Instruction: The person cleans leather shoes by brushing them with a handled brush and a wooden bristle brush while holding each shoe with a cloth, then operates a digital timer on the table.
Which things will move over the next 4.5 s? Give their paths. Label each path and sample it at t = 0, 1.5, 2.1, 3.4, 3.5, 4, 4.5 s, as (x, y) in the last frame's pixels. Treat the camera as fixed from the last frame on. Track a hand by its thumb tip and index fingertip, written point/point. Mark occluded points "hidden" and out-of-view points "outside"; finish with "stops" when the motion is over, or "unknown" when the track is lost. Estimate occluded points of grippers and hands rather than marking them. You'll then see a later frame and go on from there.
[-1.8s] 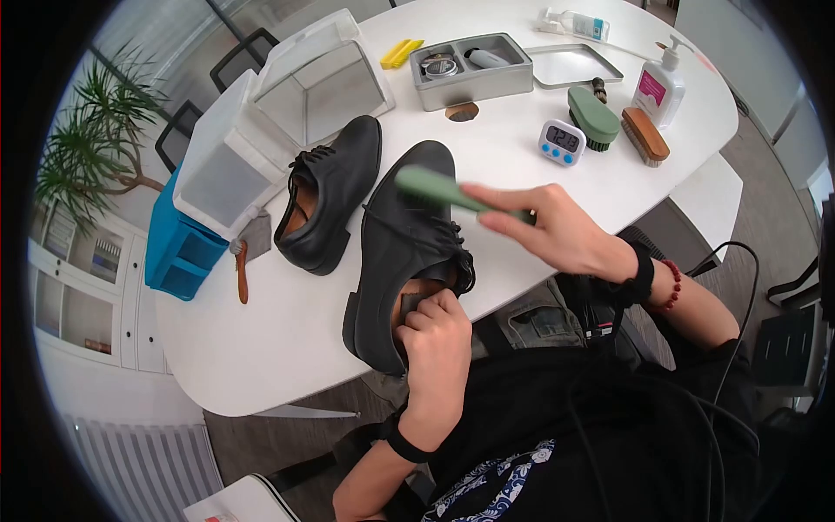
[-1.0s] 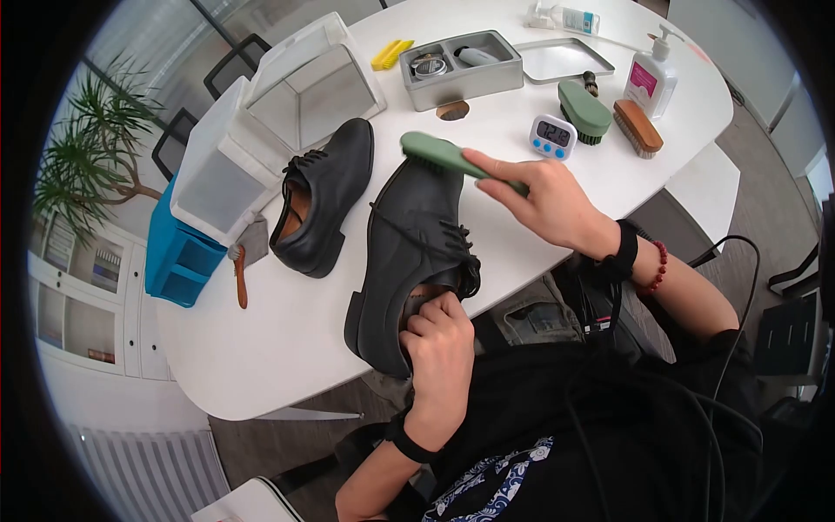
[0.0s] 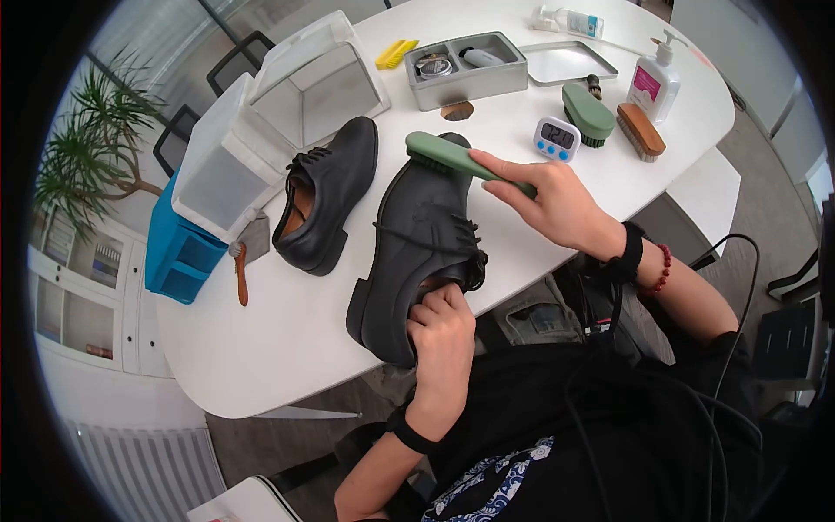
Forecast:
black leather shoe: (416, 248) (416, 248) (419, 250) (434, 220) (427, 249) (433, 250) (434, 251)
green long-handled brush: (466, 161) (466, 168) (456, 200) (450, 242) (462, 191) stops
right hand: (492, 195)/(475, 158) (495, 206)/(468, 172) (489, 230)/(463, 192) (494, 256)/(458, 223) (498, 219)/(469, 182) (501, 217)/(471, 183) (503, 221)/(476, 185)

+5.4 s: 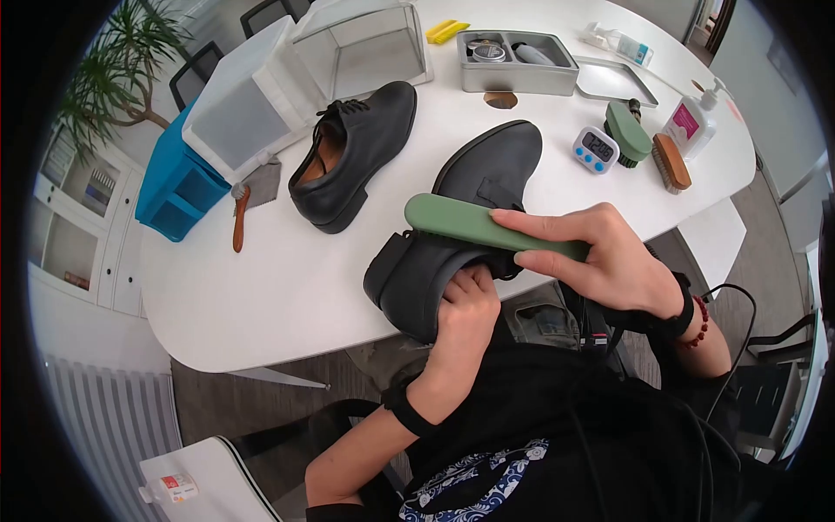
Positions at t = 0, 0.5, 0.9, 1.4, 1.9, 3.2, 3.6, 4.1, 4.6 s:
black leather shoe: (451, 244) (452, 238) (452, 236) (452, 238) (453, 231) (461, 204) (461, 201) (446, 237) (468, 189)
green long-handled brush: (491, 228) (485, 225) (488, 219) (486, 223) (491, 205) (474, 243) (478, 240) (491, 221) (492, 222)
right hand: (530, 266)/(499, 217) (525, 267)/(494, 216) (527, 260)/(497, 212) (521, 265)/(494, 215) (526, 241)/(503, 193) (522, 272)/(490, 221) (520, 275)/(495, 223) (528, 255)/(508, 205) (524, 253)/(505, 201)

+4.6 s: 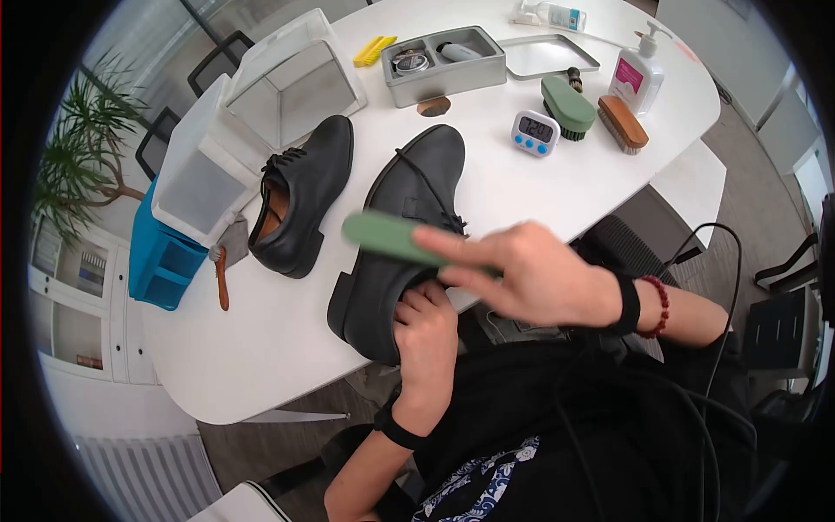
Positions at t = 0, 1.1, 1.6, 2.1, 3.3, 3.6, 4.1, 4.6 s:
black leather shoe: (407, 209) (400, 234) (398, 229) (401, 226) (394, 250) (398, 240) (392, 228) (373, 236)
green long-handled brush: (419, 243) (408, 274) (410, 267) (411, 264) (416, 226) (400, 313) (443, 131) (429, 189)
left hand: (416, 302)/(415, 300) (419, 306)/(417, 302) (419, 305)/(415, 303) (418, 306)/(416, 304) (416, 302)/(414, 299) (431, 305)/(421, 301) (397, 292)/(390, 294) (341, 280)/(326, 300)
right hand: (459, 265)/(426, 220) (450, 294)/(416, 254) (452, 289)/(417, 251) (457, 285)/(421, 247) (454, 259)/(426, 219) (450, 333)/(407, 293) (476, 188)/(462, 145) (460, 230)/(441, 187)

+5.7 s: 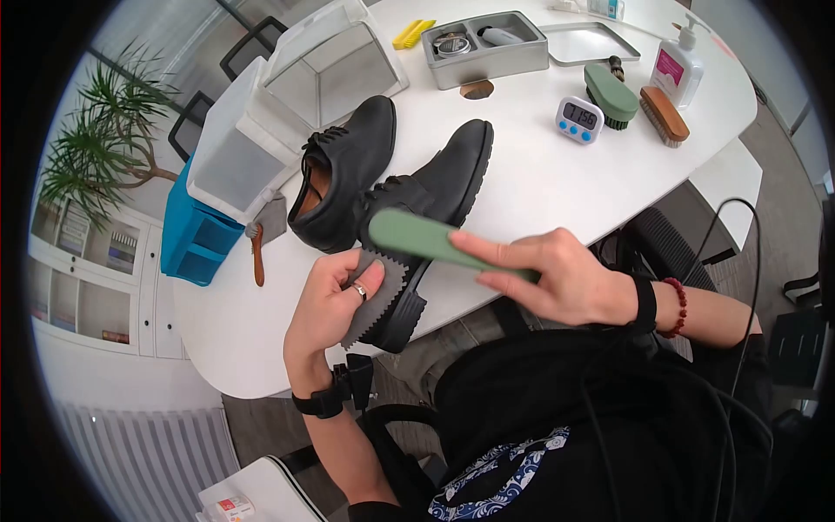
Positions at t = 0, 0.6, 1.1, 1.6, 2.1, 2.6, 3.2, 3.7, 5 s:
black leather shoe: (424, 205) (417, 227) (419, 222) (423, 207) (431, 224) (435, 225) (435, 223) (436, 242) (432, 234)
green long-handled brush: (449, 244) (459, 196) (478, 163) (449, 248) (494, 182) (496, 180) (502, 176) (487, 202) (490, 149)
grey cloth with zigzag edge: (374, 298) (377, 298) (380, 299) (376, 302) (402, 294) (411, 294) (412, 294) hidden (432, 293)
left hand: (381, 270)/(389, 278) (381, 269)/(387, 277) (385, 266)/(384, 283) (376, 272)/(382, 279) (403, 291)/(383, 301) (415, 300)/(390, 305) (414, 293)/(390, 307) (456, 316)/(451, 317) (454, 305)/(453, 303)
right hand: (492, 266)/(459, 219) (501, 235)/(471, 190) (507, 207)/(484, 164) (499, 275)/(464, 230) (523, 206)/(505, 174) (523, 205)/(502, 172) (531, 201)/(512, 169) (517, 228)/(492, 190) (515, 180)/(494, 143)

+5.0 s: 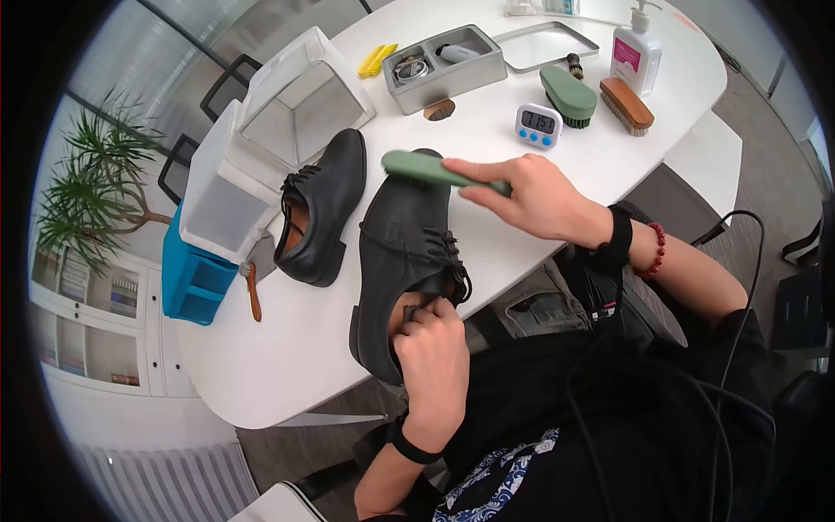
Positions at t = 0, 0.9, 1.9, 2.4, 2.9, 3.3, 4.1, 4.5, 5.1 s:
black leather shoe: (404, 258) (403, 262) (398, 257) (398, 255) (398, 256) (401, 259) (405, 252) (396, 238) (380, 227)
green long-handled brush: (444, 172) (434, 207) (436, 186) (447, 155) (445, 168) (449, 156) (482, 156) (478, 138) (423, 252)
grey cloth with zigzag edge: (411, 313) hidden hidden hidden hidden hidden hidden (375, 300) (360, 322)
left hand: (433, 322)/(431, 320) (431, 322)/(428, 318) (425, 313)/(422, 310) (426, 314)/(424, 310) (426, 312)/(426, 311) (428, 315)/(426, 312) (427, 313)/(426, 310) (369, 286)/(357, 299) (357, 283)/(371, 291)
right hand: (471, 198)/(447, 166) (471, 230)/(443, 198) (466, 218)/(443, 185) (471, 187)/(454, 156) (471, 201)/(454, 169) (472, 183)/(455, 152) (497, 179)/(489, 152) (496, 166)/(495, 140) (467, 274)/(426, 238)

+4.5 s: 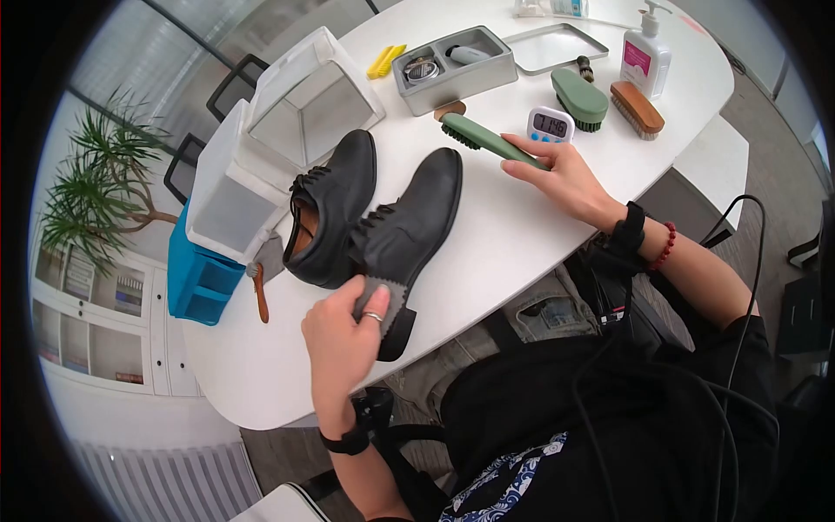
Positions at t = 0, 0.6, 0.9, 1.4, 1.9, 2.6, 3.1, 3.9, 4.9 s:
black leather shoe: (408, 241) (392, 230) (403, 248) (408, 246) (398, 248) (407, 252) (407, 253) (392, 236) (379, 248)
green long-handled brush: (491, 141) (436, 256) (447, 181) (455, 177) (444, 190) (452, 198) (474, 172) (475, 161) (464, 167)
grey cloth with zigzag edge: (386, 304) (371, 326) (385, 330) (391, 329) (384, 328) (400, 328) (392, 334) (406, 282) (416, 279)
left hand: (380, 290)/(368, 303) (368, 286)/(382, 295) (384, 293)/(395, 302) (387, 295)/(396, 305) (378, 292)/(393, 300) (393, 298)/(390, 310) (387, 309)/(380, 320) (403, 289)/(391, 300) (414, 289)/(397, 295)
right hand: (508, 170)/(507, 143) (481, 278)/(440, 243) (484, 215)/(453, 175) (487, 216)/(458, 179) (482, 225)/(452, 187) (487, 223)/(463, 187) (502, 200)/(478, 165) (495, 182)/(490, 164) (490, 196)/(488, 169)

